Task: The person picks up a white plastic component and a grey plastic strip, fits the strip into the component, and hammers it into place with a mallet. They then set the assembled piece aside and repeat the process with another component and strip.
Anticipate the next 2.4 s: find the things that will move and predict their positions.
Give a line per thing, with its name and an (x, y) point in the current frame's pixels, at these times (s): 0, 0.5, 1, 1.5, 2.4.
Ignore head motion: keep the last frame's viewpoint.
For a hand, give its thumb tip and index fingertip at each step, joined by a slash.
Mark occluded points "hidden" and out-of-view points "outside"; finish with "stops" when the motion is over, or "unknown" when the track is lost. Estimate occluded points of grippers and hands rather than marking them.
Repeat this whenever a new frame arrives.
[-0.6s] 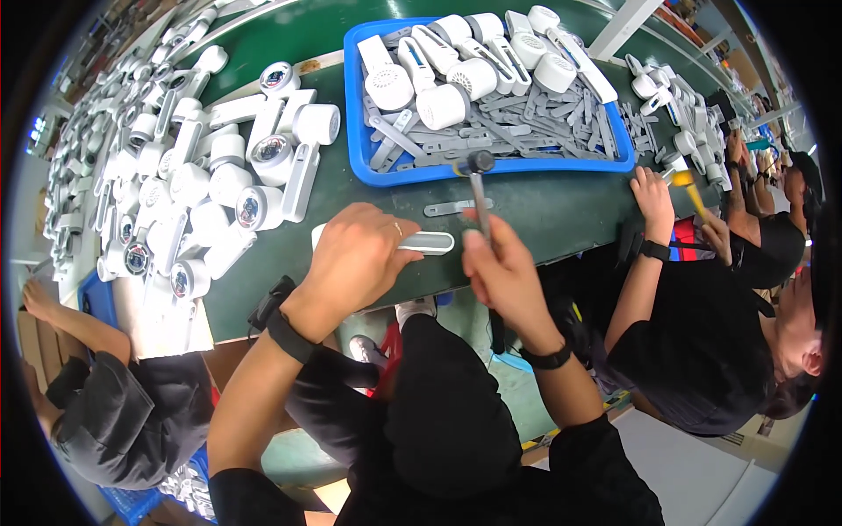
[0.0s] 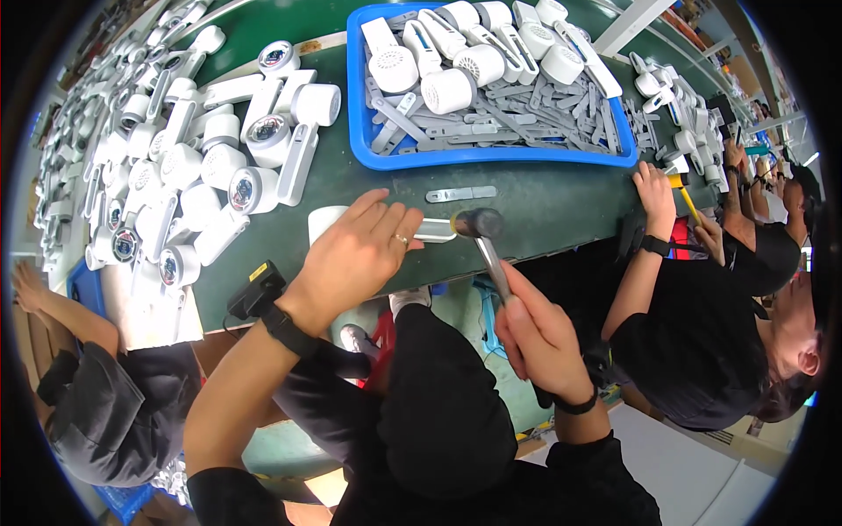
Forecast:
white handheld fan housing with grey strip: (414, 229) (410, 228) (382, 225) (379, 227) (332, 232)
small mallet with metal handle: (495, 267) (475, 264) (452, 267) (484, 252) (484, 233)
left hand: (414, 240)/(412, 216) (406, 250)/(408, 218) (386, 244)/(385, 218) (379, 244)/(380, 213) (349, 269)/(301, 231)
right hand: (512, 304)/(492, 262) (485, 289)/(470, 253) (465, 296)/(447, 251) (494, 275)/(473, 240) (493, 254)/(469, 222)

